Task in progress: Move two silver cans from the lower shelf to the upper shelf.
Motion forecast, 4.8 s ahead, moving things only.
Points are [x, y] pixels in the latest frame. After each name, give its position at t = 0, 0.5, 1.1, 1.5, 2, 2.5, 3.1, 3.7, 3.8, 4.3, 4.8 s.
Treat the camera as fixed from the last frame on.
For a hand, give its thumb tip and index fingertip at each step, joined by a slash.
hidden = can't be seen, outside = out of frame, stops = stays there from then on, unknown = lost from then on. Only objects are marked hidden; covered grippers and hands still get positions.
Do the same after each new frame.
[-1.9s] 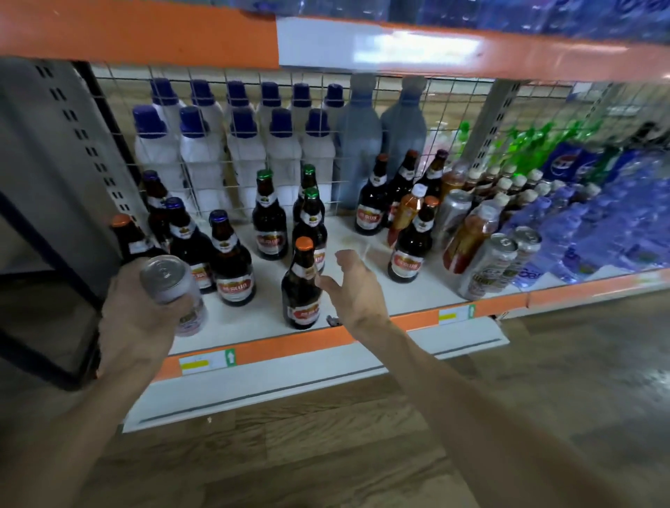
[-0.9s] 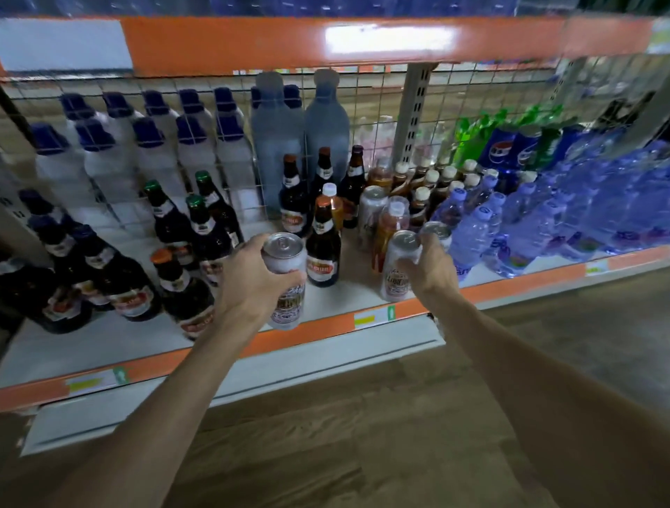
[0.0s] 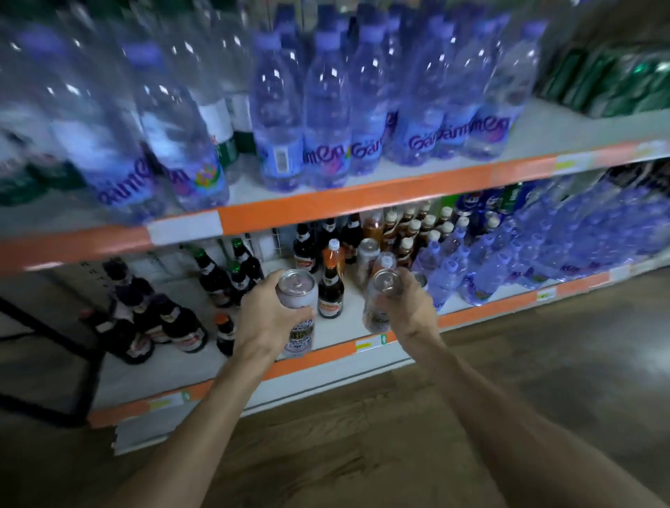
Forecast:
silver beer can: [298, 312] hidden hidden hidden outside outside outside outside outside outside outside
silver beer can: [381, 301] hidden hidden hidden outside outside outside outside outside outside outside

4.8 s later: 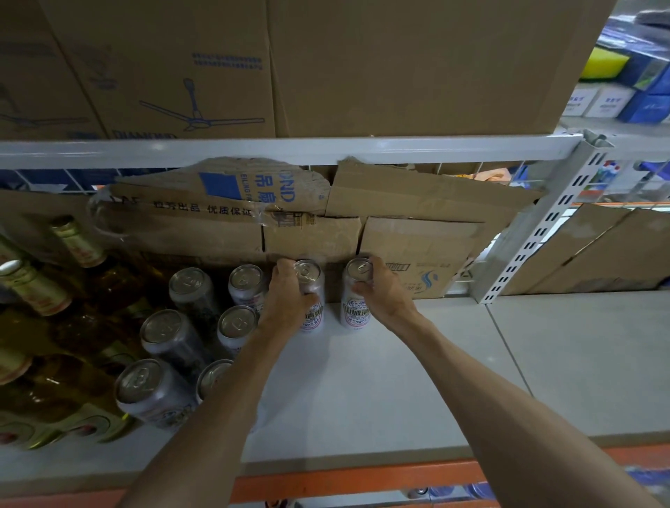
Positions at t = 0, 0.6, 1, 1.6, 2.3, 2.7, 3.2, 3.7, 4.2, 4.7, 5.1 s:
silver beer can: [310, 295] [310, 289] [303, 273] stops
silver beer can: [357, 292] [359, 292] [356, 278] stops
silver beer can: hidden hidden hidden hidden hidden [387, 435] [387, 435] [387, 435] [388, 437] [395, 460] outside
silver beer can: [414, 486] [414, 486] [414, 486] [414, 486] [414, 486] [414, 486] [414, 486] [415, 485] [414, 485] [415, 491] outside
left hand: [315, 296]/[296, 271] [320, 308]/[294, 267] [355, 440]/[342, 398] outside outside outside [387, 506]/[382, 489] [387, 450]/[384, 431] [394, 441]/[392, 435] [402, 464]/[397, 448] outside/[388, 503]
right hand: [354, 286]/[363, 262] [373, 288]/[384, 270] [444, 400]/[449, 385] outside outside outside outside/[432, 506] [411, 490]/[423, 481] [410, 492]/[421, 479] [413, 496]/[422, 486] outside

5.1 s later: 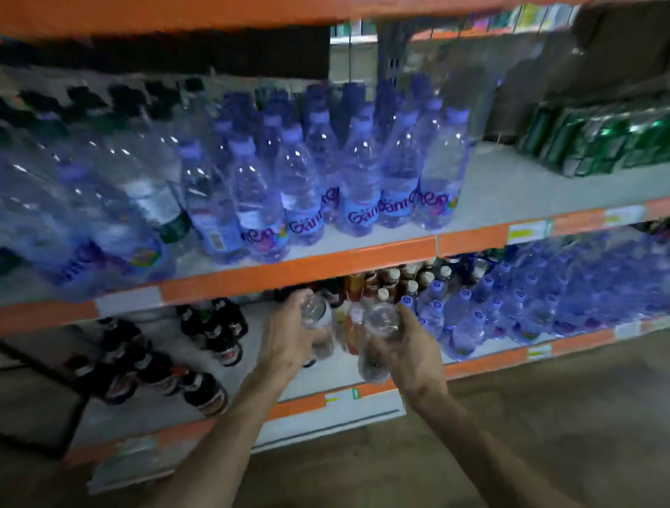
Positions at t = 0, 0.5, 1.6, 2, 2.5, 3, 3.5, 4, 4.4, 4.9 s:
silver beer can: [317, 325] hidden outside outside outside outside outside outside outside outside
silver beer can: [379, 340] hidden outside outside outside outside outside outside outside outside

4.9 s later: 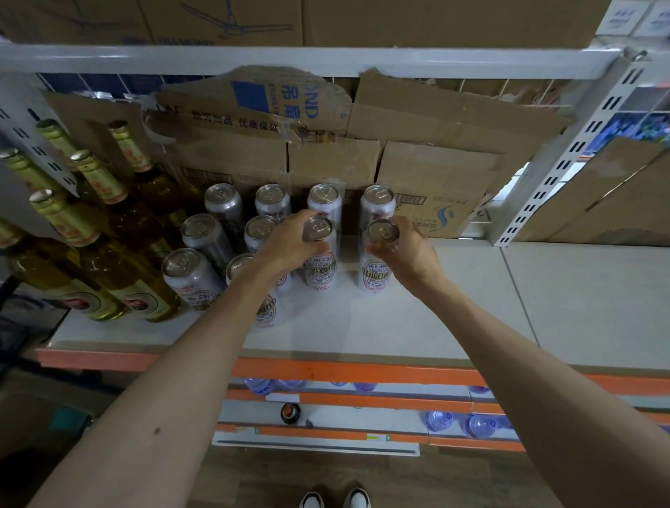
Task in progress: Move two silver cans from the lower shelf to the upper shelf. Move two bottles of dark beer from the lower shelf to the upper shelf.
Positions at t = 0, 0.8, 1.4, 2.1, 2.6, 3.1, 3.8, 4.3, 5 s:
left hand: [328, 246]/[320, 214] [261, 443]/[261, 434] outside outside [330, 469]/[330, 456] [331, 442]/[329, 434] [317, 436]/[317, 429] [293, 424]/[281, 412] [298, 424]/[296, 421]
right hand: [369, 245]/[388, 225] [432, 477]/[467, 460] outside outside [357, 459]/[366, 443] [359, 439]/[366, 431] [353, 432]/[360, 424] [355, 406]/[364, 399] [359, 405]/[361, 401]

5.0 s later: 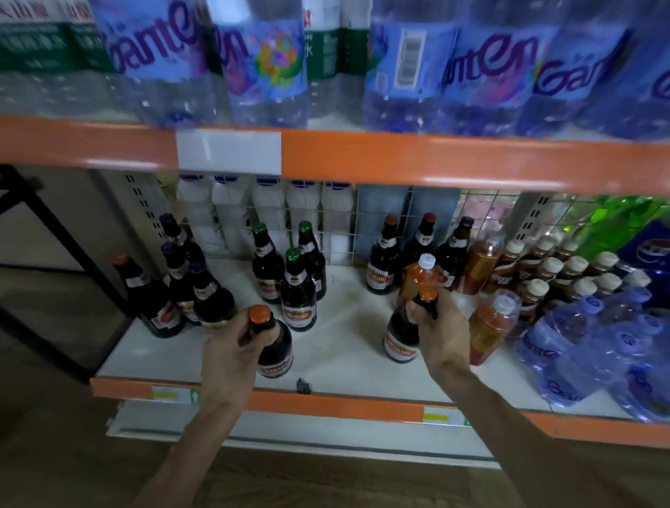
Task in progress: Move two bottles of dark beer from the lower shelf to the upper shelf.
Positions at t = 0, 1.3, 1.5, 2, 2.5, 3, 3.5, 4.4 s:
dark beer bottle with orange cap: [271, 344] hidden hidden hidden hidden hidden outside outside
dark beer bottle with orange cap: [407, 328] hidden hidden hidden hidden hidden outside outside

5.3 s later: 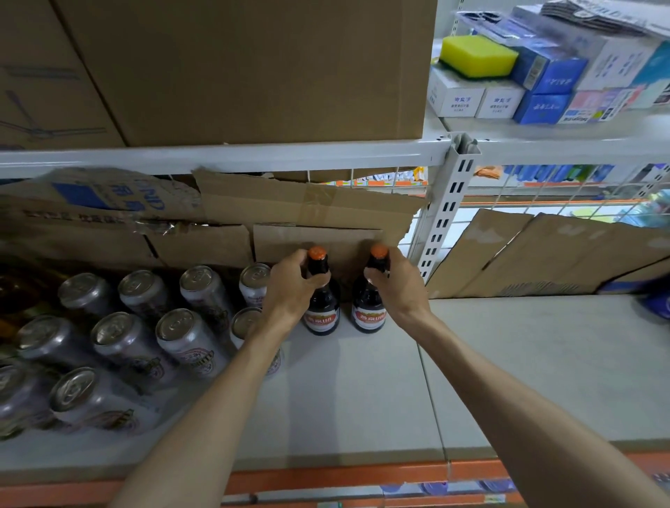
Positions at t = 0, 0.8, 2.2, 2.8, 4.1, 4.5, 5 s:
dark beer bottle with orange cap: [320, 295] [318, 295] [307, 313] stops
dark beer bottle with orange cap: [370, 293] [368, 293] [360, 316] stops
dark beer bottle with blue cap: [182, 504] [182, 504] [182, 504] [182, 504] [182, 504] [184, 503] outside
dark beer bottle with green cap: hidden hidden hidden hidden [234, 463] [236, 459] outside
left hand: [329, 273]/[319, 268] [326, 273]/[318, 267] outside outside [195, 468]/[190, 463] [198, 465]/[192, 464] outside
right hand: [369, 267]/[379, 255] [367, 269]/[379, 260] outside outside [234, 459]/[245, 444] [234, 450]/[240, 441] outside

